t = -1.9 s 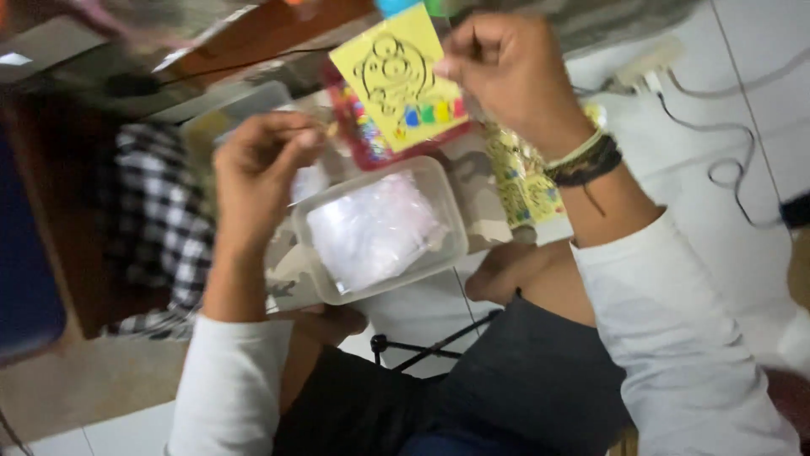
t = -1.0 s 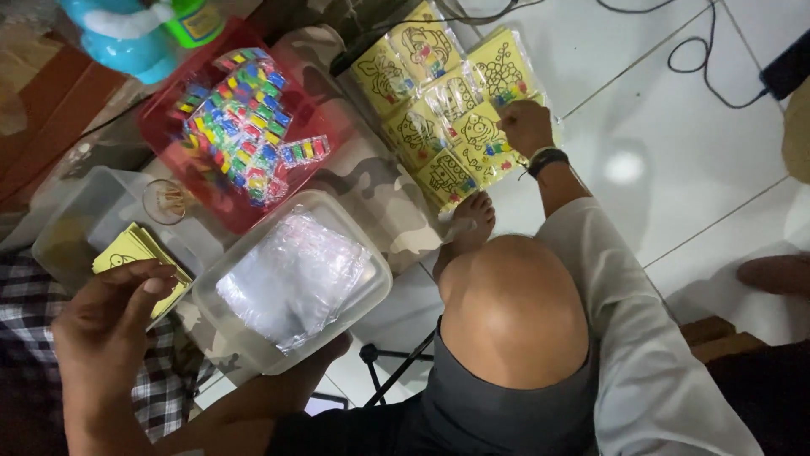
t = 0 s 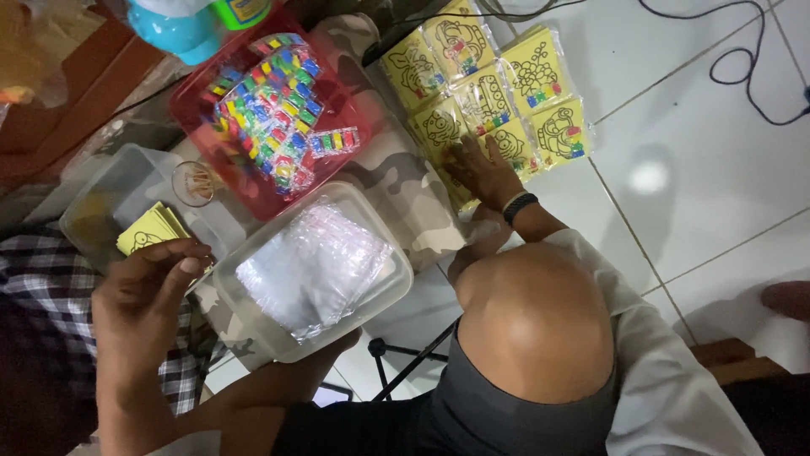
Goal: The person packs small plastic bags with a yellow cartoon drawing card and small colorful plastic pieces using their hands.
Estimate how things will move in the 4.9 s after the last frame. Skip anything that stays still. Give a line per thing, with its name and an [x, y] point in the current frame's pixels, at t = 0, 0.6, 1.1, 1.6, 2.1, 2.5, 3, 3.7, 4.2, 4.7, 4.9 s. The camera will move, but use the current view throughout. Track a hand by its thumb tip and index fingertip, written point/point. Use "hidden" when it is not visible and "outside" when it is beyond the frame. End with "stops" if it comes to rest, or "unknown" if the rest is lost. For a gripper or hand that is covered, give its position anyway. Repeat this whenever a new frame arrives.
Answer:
packed bag with yellow cartoon card: [509, 149] [491, 166] stops
clear plastic bag: hidden [327, 252] [308, 260] [213, 270] [176, 249] [174, 257] [197, 223] [192, 243] [18, 271] outside outside
left hand: [193, 263]/[194, 248] [324, 268]/[303, 240] [297, 258]/[300, 253] [217, 298]/[223, 259] [200, 259]/[196, 246] [200, 265]/[198, 244] [269, 268]/[179, 213] [220, 266]/[221, 232] [41, 292]/[33, 271] outside outside
right hand: [467, 180]/[444, 162] [469, 87]/[463, 48] [280, 276]/[235, 238] [215, 257]/[210, 251] [172, 291]/[133, 230] [186, 310]/[169, 279] [188, 250]/[201, 247] [193, 269]/[202, 268] [202, 224]/[193, 207] [213, 222]/[195, 189] [186, 231]/[174, 209]

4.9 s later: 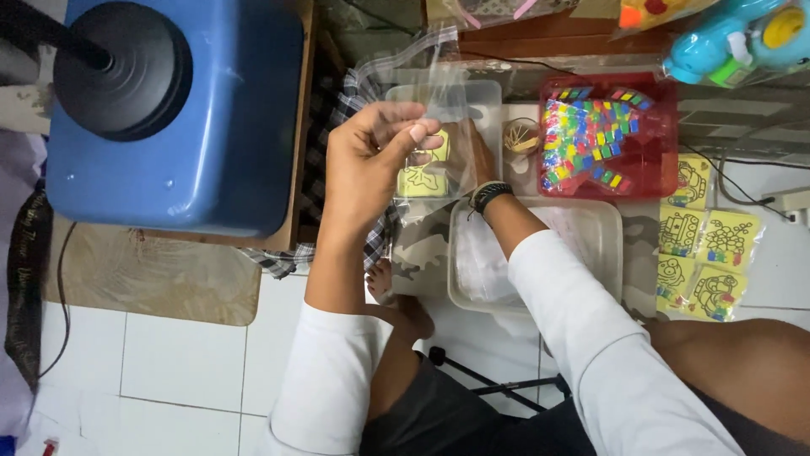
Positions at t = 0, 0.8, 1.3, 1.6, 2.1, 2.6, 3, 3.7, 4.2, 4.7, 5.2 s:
clear plastic bag: [415, 104] [421, 110] [415, 105] [415, 106] [417, 104] [415, 104] [417, 108] [547, 157] [601, 191] [592, 187] [614, 171]
yellow fish drawing card: [423, 170] [423, 170] [423, 170] [423, 170] [423, 170] [423, 170] [425, 173] [698, 69] [701, 105] [651, 153] [607, 182]
left hand: [422, 128]/[420, 110] [423, 125]/[421, 107] [420, 124]/[418, 104] [420, 125]/[418, 106] [421, 125]/[419, 103] [419, 122]/[417, 102] [421, 124]/[419, 104] [542, 171]/[552, 156] [581, 197]/[597, 180] [574, 196]/[590, 170] [587, 182]/[584, 170]
right hand: [432, 161]/[436, 140] [430, 170]/[438, 145] [449, 126]/[446, 134] [442, 131]/[443, 123] [435, 141]/[436, 134] [439, 141]/[437, 129] [434, 147]/[442, 139] [743, 93]/[782, 97] [739, 118]/[786, 59] [700, 128]/[696, 104] [663, 154]/[674, 151]

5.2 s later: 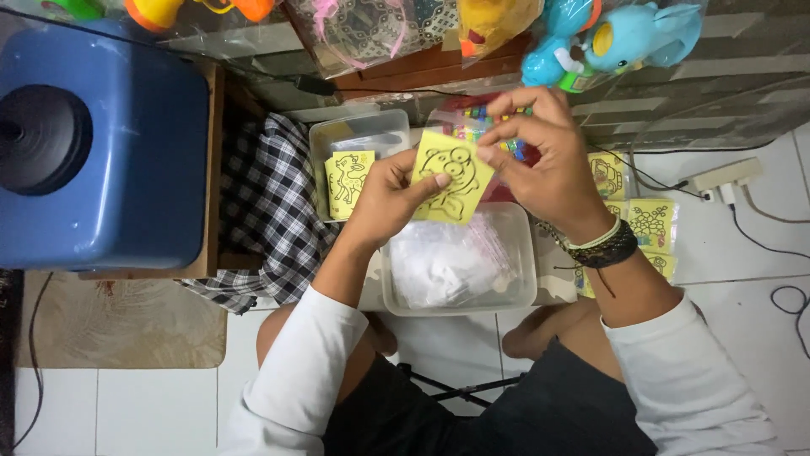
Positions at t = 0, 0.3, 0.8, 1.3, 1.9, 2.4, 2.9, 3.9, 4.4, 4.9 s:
clear plastic bag: [456, 167] [447, 179] [444, 157] [403, 139] [405, 132] [440, 153] [451, 161] stops
yellow fish drawing card: [452, 177] [442, 198] [441, 170] [400, 156] [377, 164] [438, 169] [456, 169] [451, 170] stops
strip of colorful plastic pieces: hidden hidden hidden hidden hidden [524, 86] [486, 128] [499, 97] [477, 142] [460, 166]
left hand: [446, 180]/[446, 170] [445, 178]/[447, 161] [422, 184]/[425, 161] [399, 168]/[397, 152] [400, 166]/[397, 156] [425, 182]/[429, 164] [432, 185]/[439, 165] [427, 187]/[435, 172] [434, 191]/[434, 186] [435, 190]/[444, 171]
right hand: [473, 149]/[481, 145] [470, 175]/[470, 169] [479, 157]/[484, 157] [519, 181]/[518, 174] [514, 178]/[508, 170] [525, 92]/[529, 79] [492, 127]/[490, 123] [510, 88]/[514, 76] [489, 133]/[477, 122] [477, 152]/[471, 127]

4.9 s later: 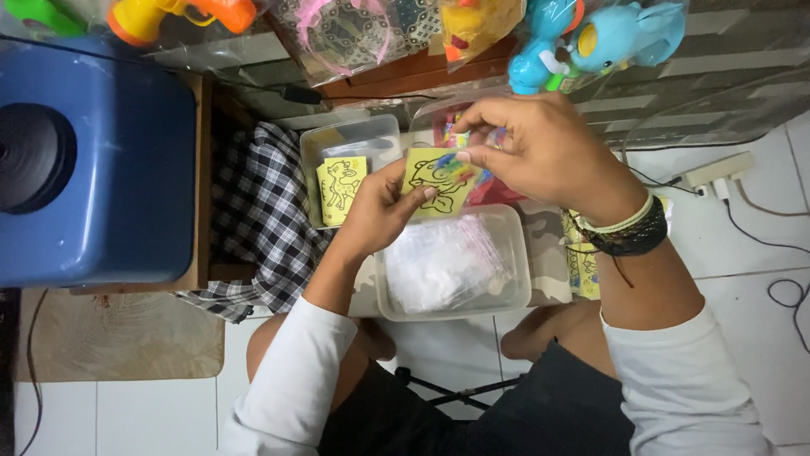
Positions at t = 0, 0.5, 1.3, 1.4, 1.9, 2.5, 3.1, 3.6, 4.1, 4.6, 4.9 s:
clear plastic bag: [443, 165] [437, 165] [338, 127] [332, 127] [337, 123] [425, 145] [439, 158] [436, 157] [428, 155] [430, 145] [441, 164]
yellow fish drawing card: [439, 180] [436, 181] [344, 147] [338, 145] [343, 142] [419, 162] [434, 173] [436, 169] [427, 169] [428, 165] [439, 183]
strip of colorful plastic pieces: [453, 168] [442, 202] [360, 169] [355, 167] [359, 166] [424, 184] [443, 191] [443, 190] [432, 193] [439, 188] [447, 207]
small wooden stick: hidden hidden hidden hidden [424, 152] [447, 99] [453, 133] [451, 142] hidden hidden hidden
left hand: [429, 194]/[438, 174] [430, 192]/[433, 173] [348, 153]/[341, 150] [344, 153]/[339, 149] [345, 150]/[342, 147] [413, 176]/[411, 166] [428, 183]/[430, 171] [427, 183]/[432, 169] [425, 180]/[428, 160] [422, 173]/[426, 158] [437, 187]/[432, 182]
right hand: [469, 156]/[462, 131] [457, 144]/[455, 141] [427, 154]/[429, 153] [432, 152]/[435, 153] [432, 154]/[435, 148] [474, 96]/[472, 88] [467, 129]/[465, 115] [462, 130]/[462, 124] [449, 139]/[454, 107] [460, 136]/[464, 93] [487, 148]/[485, 168]

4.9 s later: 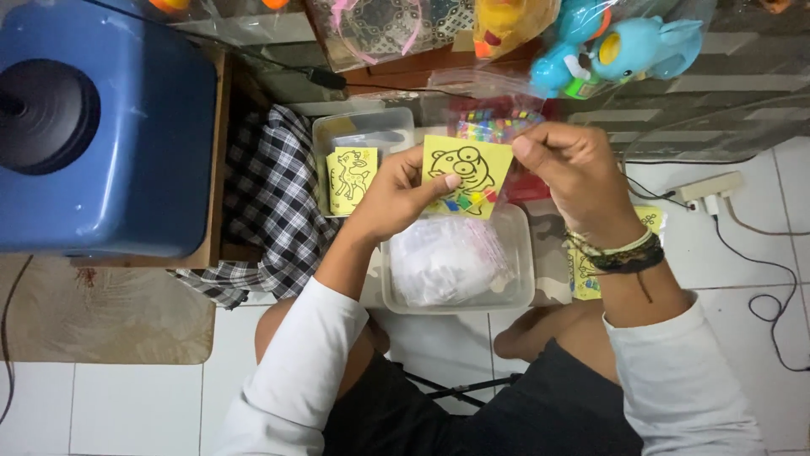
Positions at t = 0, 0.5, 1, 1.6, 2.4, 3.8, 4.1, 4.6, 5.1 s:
clear plastic bag: [468, 157] [465, 170] [467, 171] [445, 166] [451, 183] [659, 162] [658, 218] [628, 261] [617, 265]
yellow fish drawing card: [464, 176] [463, 188] [465, 188] [445, 182] [451, 183] [659, 162] [658, 218] [628, 261] [617, 265]
strip of colorful plastic pieces: [471, 200] [467, 209] [468, 210] [450, 204] [451, 198] [675, 185] [661, 235] [634, 275] [621, 279]
left hand: [462, 180]/[457, 175] [449, 153]/[455, 144] [447, 161]/[406, 91] [450, 163]/[454, 142] [441, 170]/[436, 162] [441, 169]/[439, 169] [420, 189]/[419, 180] [400, 197]/[401, 190] [404, 197]/[404, 189]
right hand: [516, 144]/[512, 164] [488, 151]/[489, 164] [505, 142]/[496, 151] [474, 163]/[479, 142] [474, 165]/[478, 164] [715, 160]/[727, 162] [686, 221]/[688, 218] [653, 260]/[653, 259] [645, 265]/[667, 264]

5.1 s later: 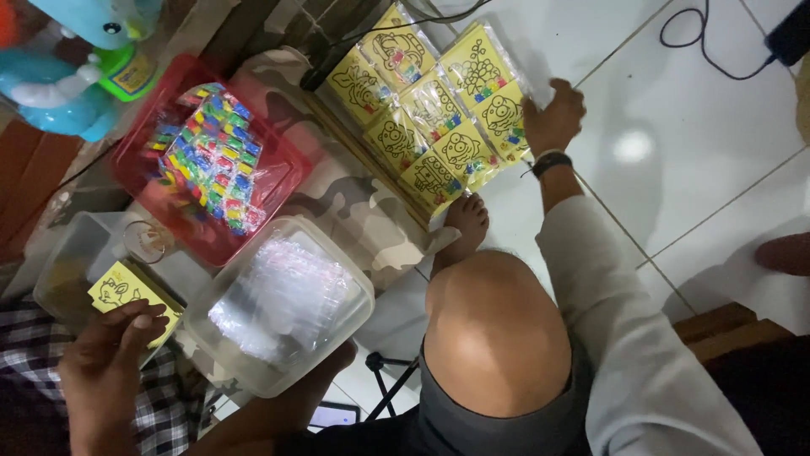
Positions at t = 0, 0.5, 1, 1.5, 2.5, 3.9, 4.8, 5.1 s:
clear plastic bag: [505, 120] [511, 127] [474, 154] [474, 154] [474, 154] [474, 154] [474, 154] hidden
yellow fish drawing card: [505, 120] [511, 127] [474, 154] [474, 154] [474, 154] [474, 154] [474, 154] hidden
strip of colorful plastic pieces: [516, 134] [520, 146] [505, 157] [505, 157] [505, 157] hidden hidden hidden
clear plastic bag: hidden hidden [278, 300] [273, 304] [145, 358] outside outside outside
yellow deer drawing card: [130, 296] [130, 296] [130, 296] [130, 296] [130, 296] [130, 296] [130, 296] [2, 290]
left hand: [144, 325]/[144, 311] [152, 327]/[154, 312] [250, 322]/[246, 302] [280, 300]/[270, 278] [155, 371]/[163, 350] [26, 371]/[10, 366] outside outside
right hand: [529, 103]/[551, 82] [534, 129]/[573, 131] [374, 92]/[370, 70] [266, 312]/[256, 289] [122, 345]/[115, 338] [73, 301]/[59, 293] [74, 254]/[85, 257] outside

